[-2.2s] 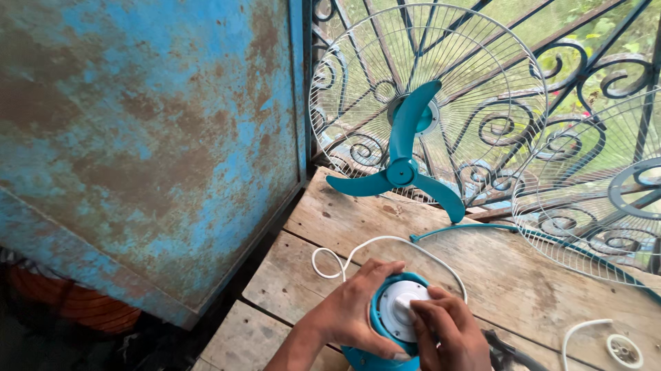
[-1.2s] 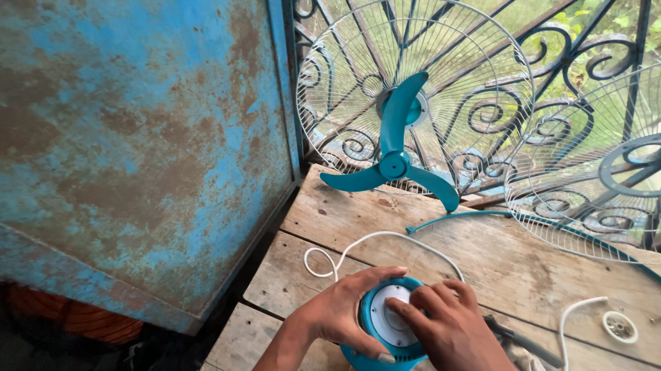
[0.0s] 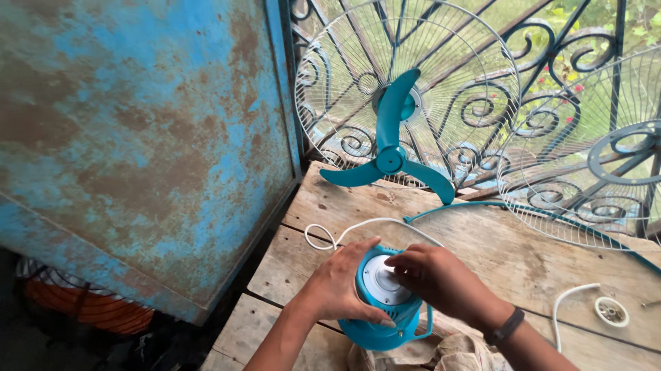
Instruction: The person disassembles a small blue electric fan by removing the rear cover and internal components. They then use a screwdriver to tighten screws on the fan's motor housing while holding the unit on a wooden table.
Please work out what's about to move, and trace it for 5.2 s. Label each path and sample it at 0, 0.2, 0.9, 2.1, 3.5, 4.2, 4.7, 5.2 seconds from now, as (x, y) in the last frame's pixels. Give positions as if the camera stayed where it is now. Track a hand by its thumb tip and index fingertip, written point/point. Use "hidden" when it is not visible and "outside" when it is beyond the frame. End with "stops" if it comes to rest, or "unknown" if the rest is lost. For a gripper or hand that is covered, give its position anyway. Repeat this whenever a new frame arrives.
blue fan motor housing with white dial: (382, 300) (381, 303) (371, 321) (380, 311) (390, 304) (387, 306) (390, 311) (396, 323)
small white round cap holding screws: (611, 311) (611, 311) (611, 311) (611, 311) (577, 309) (569, 304) stops
left hand: (385, 328)/(375, 237) (383, 331)/(375, 242) (363, 359)/(377, 277) (383, 341)/(388, 285) (385, 314)/(393, 270) (384, 316)/(391, 270) (390, 326)/(395, 279) (398, 335)/(397, 276)
right hand: (400, 278)/(389, 265) (402, 276)/(388, 264) (385, 331)/(376, 314) (397, 325)/(386, 296) (559, 314)/(584, 303) (569, 312)/(573, 308) (579, 302)/(586, 303) (430, 300)/(422, 289)

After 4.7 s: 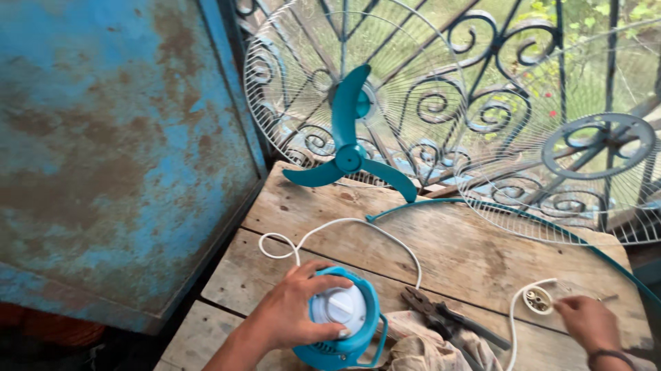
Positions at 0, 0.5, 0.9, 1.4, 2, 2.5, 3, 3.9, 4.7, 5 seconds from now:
blue fan motor housing with white dial: (340, 319) (344, 332) (340, 329) (338, 325) (338, 322) (337, 324) (336, 324) (331, 326) (339, 323) (338, 325)
left hand: (339, 336)/(347, 285) (346, 345)/(346, 283) (357, 344)/(337, 268) (356, 329)/(331, 264) (354, 324)/(327, 264) (354, 329)/(331, 263) (355, 324)/(331, 262) (350, 321)/(326, 257) (349, 318)/(336, 261) (352, 319)/(338, 262)
right hand: (548, 297)/(555, 298) (385, 305)/(377, 293) (345, 307)/(344, 298) (339, 295)/(340, 290) (337, 294)/(334, 286) (335, 299)/(337, 296) (334, 293)/(334, 283) (329, 294)/(329, 281) (334, 290)/(331, 281) (336, 289)/(337, 280)

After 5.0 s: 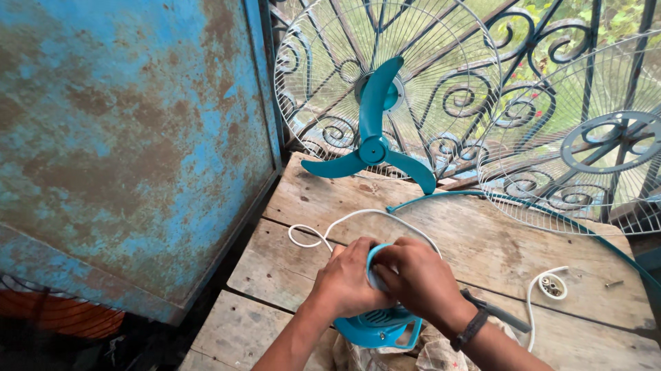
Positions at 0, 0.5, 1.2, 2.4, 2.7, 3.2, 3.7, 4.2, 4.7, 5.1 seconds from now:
blue fan motor housing with white dial: (378, 304) (378, 293) (372, 281) (374, 287) (375, 285) (376, 290) (374, 285) (377, 285) (381, 300) (378, 304)
small white round cap holding screws: (553, 285) (553, 285) (553, 285) (553, 285) (553, 285) (547, 295) (492, 266) (456, 257) stops
left hand: (394, 298)/(375, 244) (384, 293)/(374, 241) (375, 285)/(362, 237) (379, 289)/(364, 239) (381, 287)/(367, 235) (382, 289)/(368, 239) (379, 289)/(365, 237) (382, 292)/(369, 239) (381, 316)/(375, 253) (377, 321)/(371, 258)
right hand: (377, 269)/(376, 261) (490, 234)/(483, 228) (555, 305)/(557, 302) (551, 303)/(551, 304) (550, 304)/(555, 309) (547, 301)/(552, 302) (486, 273)/(493, 274) (462, 252)/(466, 251) (400, 269)/(390, 262) (398, 276)/(397, 262)

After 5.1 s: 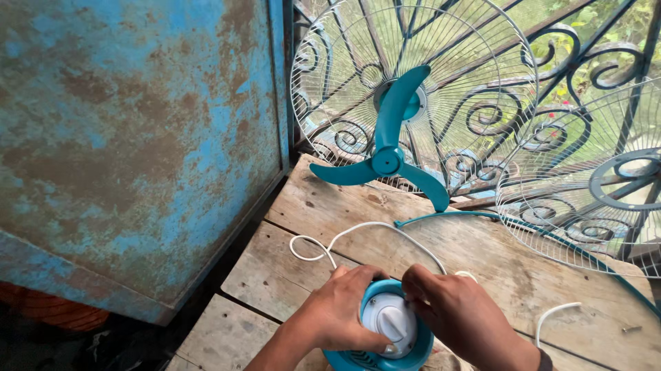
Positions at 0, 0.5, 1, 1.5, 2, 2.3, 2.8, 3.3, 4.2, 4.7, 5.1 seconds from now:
blue fan motor housing with white dial: (386, 330) (384, 328) (382, 330) (383, 331) (381, 332) (383, 333) (382, 331) (385, 331) (384, 319) stops
left hand: (386, 350)/(381, 278) (386, 345)/(381, 274) (386, 344)/(380, 275) (384, 346)/(383, 275) (383, 348)/(380, 276) (384, 346)/(381, 274) (386, 345)/(382, 275) (387, 346)/(385, 275) (387, 328)/(384, 267) stops
right hand: (411, 302)/(410, 288) (408, 304)/(414, 293) (423, 322)/(397, 287) (411, 310)/(401, 296) (408, 300)/(411, 290) (420, 314)/(405, 297) (415, 308)/(408, 295) (413, 304)/(415, 297) (482, 293)/(481, 288) (463, 284)/(468, 290) (472, 278)/(473, 282)

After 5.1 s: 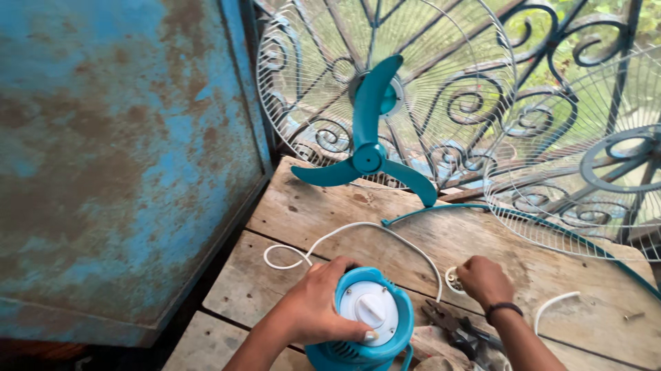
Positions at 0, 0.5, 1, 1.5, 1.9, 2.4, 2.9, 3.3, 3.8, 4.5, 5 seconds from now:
left hand: (365, 337)/(359, 265) (364, 327)/(351, 265) (366, 329)/(352, 268) (368, 325)/(352, 265) (371, 319)/(350, 261) (369, 321)/(353, 266) (368, 322)/(352, 265) (369, 320)/(351, 261) (369, 319)/(353, 262) (368, 314)/(352, 261) (368, 314)/(348, 261)
right hand: (459, 269)/(461, 274) (403, 336)/(409, 327) (397, 316)/(403, 312) (402, 315)/(403, 313) (399, 316)/(397, 313) (398, 317)/(394, 310) (411, 311)/(411, 302) (396, 316)/(395, 311) (399, 315)/(403, 309) (458, 249)/(455, 250) (463, 279)/(459, 275)

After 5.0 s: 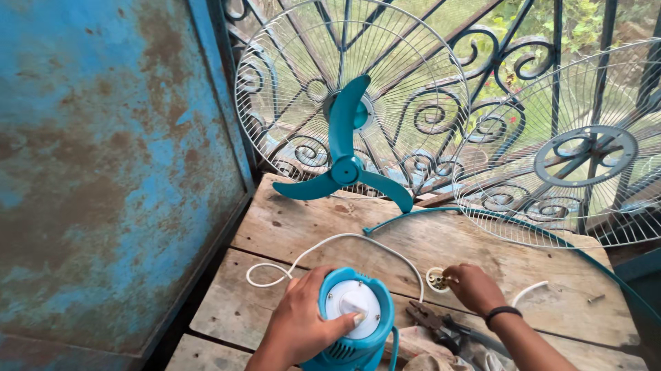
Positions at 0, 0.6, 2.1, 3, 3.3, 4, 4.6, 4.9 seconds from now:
left hand: (357, 319)/(334, 270) (357, 321)/(337, 267) (363, 323)/(345, 274) (364, 328)/(346, 275) (363, 325)/(345, 273) (364, 329)/(348, 274) (363, 329)/(343, 276) (362, 323)/(338, 262)
right hand: (448, 280)/(444, 277) (441, 278)/(439, 276) (444, 280)/(441, 276) (441, 283)/(441, 277) (441, 284)/(441, 278) (442, 282)/(441, 280) (444, 273)/(450, 268) (453, 261)/(457, 260)

